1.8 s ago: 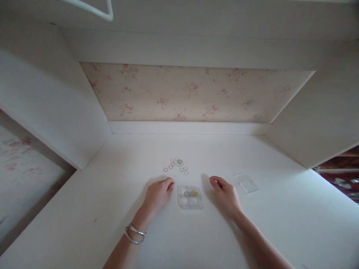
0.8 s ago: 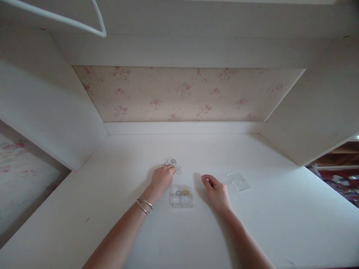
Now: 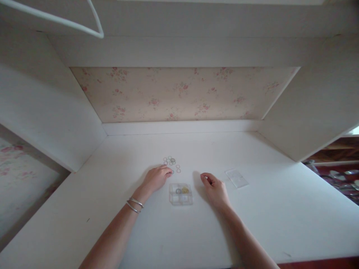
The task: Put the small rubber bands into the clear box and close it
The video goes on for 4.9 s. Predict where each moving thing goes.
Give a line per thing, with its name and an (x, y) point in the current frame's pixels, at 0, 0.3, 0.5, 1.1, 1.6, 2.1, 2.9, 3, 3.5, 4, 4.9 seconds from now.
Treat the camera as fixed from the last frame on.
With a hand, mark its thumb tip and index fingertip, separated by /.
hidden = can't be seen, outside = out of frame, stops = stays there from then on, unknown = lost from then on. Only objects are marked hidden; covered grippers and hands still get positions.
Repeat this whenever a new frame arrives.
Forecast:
blue-gray rubber band: (172, 172) (171, 173) (169, 175) (177, 186) hidden hidden hidden hidden hidden hidden hidden
blue-gray rubber band: (173, 161) (173, 161) (173, 161) (173, 161) (173, 161) (173, 160) (180, 156) (180, 157) (181, 160) (189, 177) hidden
left hand: (171, 174)/(172, 175) (170, 174)/(171, 177) (169, 176)/(169, 178) (175, 185)/(178, 189) (164, 179)/(166, 181) stops
right hand: (203, 176)/(200, 177) (203, 176)/(200, 177) (203, 176)/(200, 178) (203, 176)/(200, 178) (188, 169)/(186, 172) (175, 159)/(176, 161) (182, 156)/(182, 158) (181, 157)/(180, 159) (183, 160)/(181, 161) (190, 177)/(188, 178) (194, 176)/(192, 178)

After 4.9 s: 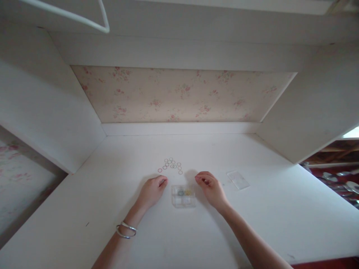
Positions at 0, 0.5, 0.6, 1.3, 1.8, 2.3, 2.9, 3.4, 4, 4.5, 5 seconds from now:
orange rubber band: (181, 173) (181, 173) (181, 173) (181, 173) (181, 172) (174, 178) (179, 202) (179, 203) (179, 203) (179, 203) hidden
orange rubber band: (179, 169) (179, 169) (179, 169) (179, 169) (179, 169) (179, 169) (179, 169) (179, 169) (180, 169) (190, 171) (180, 199)
left hand: (167, 181)/(169, 183) (162, 180)/(164, 179) (161, 180)/(163, 175) (169, 177)/(171, 177) (181, 174)/(182, 176) (177, 178)/(176, 181) (180, 200)/(181, 204) (166, 185)/(167, 186) stops
right hand: (198, 178)/(195, 180) (202, 183)/(199, 185) (201, 183)/(198, 185) (202, 183)/(199, 185) (205, 179)/(203, 181) (205, 179)/(203, 181) (204, 180)/(202, 182) (197, 179)/(194, 180) (183, 169)/(181, 173) (192, 170)/(190, 174) (184, 199)/(181, 204)

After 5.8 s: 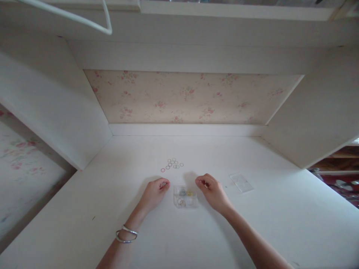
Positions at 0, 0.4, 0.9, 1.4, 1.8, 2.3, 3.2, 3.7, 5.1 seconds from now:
green rubber band: (175, 166) (175, 166) (176, 166) (175, 168) (164, 185) (192, 202) (191, 203) (191, 203) hidden
green rubber band: (182, 164) (182, 164) (182, 164) (182, 164) (182, 164) (182, 164) (182, 164) (182, 165) (186, 179)
left hand: (169, 184)/(171, 185) (171, 184)/(172, 186) (178, 171)/(179, 169) (175, 174)/(174, 175) (164, 186)/(164, 189) (192, 204)/(195, 206) (162, 179)/(163, 181) (162, 178)/(163, 179) (163, 180)/(165, 182)
right hand: (199, 181)/(196, 184) (207, 178)/(205, 178) (210, 176)/(206, 178) (211, 176)/(207, 177) (210, 176)/(207, 177) (211, 177)/(207, 178) (206, 178)/(203, 179) (186, 167)/(183, 166) (188, 178)/(184, 181)

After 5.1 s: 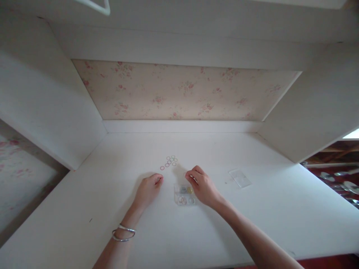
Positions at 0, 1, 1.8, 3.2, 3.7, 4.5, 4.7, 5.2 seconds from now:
green rubber band: (169, 159) (169, 159) (173, 160) (193, 197) hidden hidden hidden hidden
left hand: (162, 178)/(164, 180) (163, 179)/(164, 180) (175, 160)/(174, 161) (191, 199)/(194, 201) (171, 179)/(171, 179) (179, 212)/(179, 188) (179, 214)/(179, 188) (181, 214)/(180, 185)
right hand: (189, 176)/(185, 178) (203, 178)/(200, 179) (209, 177)/(205, 177) (209, 176)/(206, 177) (209, 176)/(206, 176) (185, 160)/(183, 158) (176, 155)/(175, 154) (175, 159)/(177, 157)

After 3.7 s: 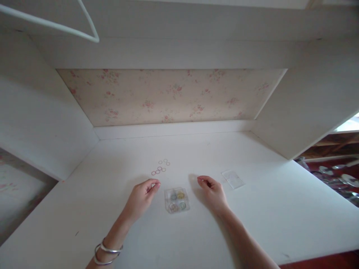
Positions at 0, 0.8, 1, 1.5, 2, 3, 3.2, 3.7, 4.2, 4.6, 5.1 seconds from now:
green rubber band: (168, 164) (168, 164) (168, 164) (169, 161) (172, 162) (183, 203) (182, 203) hidden hidden hidden hidden
orange rubber band: (165, 161) (165, 161) (165, 161) (169, 160) (172, 161) (174, 185) (174, 185) (174, 185) (174, 185) (174, 185) (168, 187)
left hand: (159, 185)/(160, 185) (168, 219)/(169, 194) (169, 222)/(169, 193) (170, 221)/(170, 191) (169, 215)/(167, 190) (169, 220)/(169, 193) (169, 219)/(169, 192) (171, 219)/(170, 193) (166, 188)/(168, 189) (173, 187)/(175, 189) (167, 187)/(169, 190)
right hand: (199, 179)/(197, 179) (176, 164)/(175, 161) (168, 159)/(167, 158) (167, 163)/(170, 161) (170, 162)/(172, 163) (185, 200)/(184, 204) (185, 200)/(182, 206) (194, 181)/(192, 182) stops

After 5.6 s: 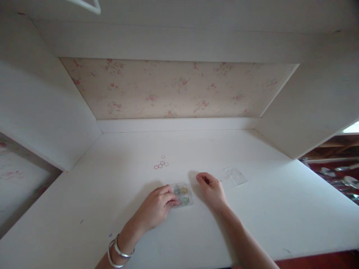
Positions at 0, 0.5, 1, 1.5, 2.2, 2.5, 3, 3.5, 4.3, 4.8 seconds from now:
orange rubber band: (163, 157) (163, 157) (163, 157) (163, 157) (163, 157) (163, 157) (162, 158) (168, 158) (176, 204) hidden
left hand: (178, 202)/(179, 208) (164, 182)/(166, 186) (156, 179)/(157, 181) stops
right hand: (199, 177)/(196, 178) (197, 177)/(194, 179) (170, 165)/(168, 164) (163, 164)/(163, 164) (164, 164)/(164, 165) (167, 158)/(166, 161) (164, 159)/(165, 161) (171, 163)/(170, 161) (180, 203)/(184, 207) (199, 178)/(196, 181)

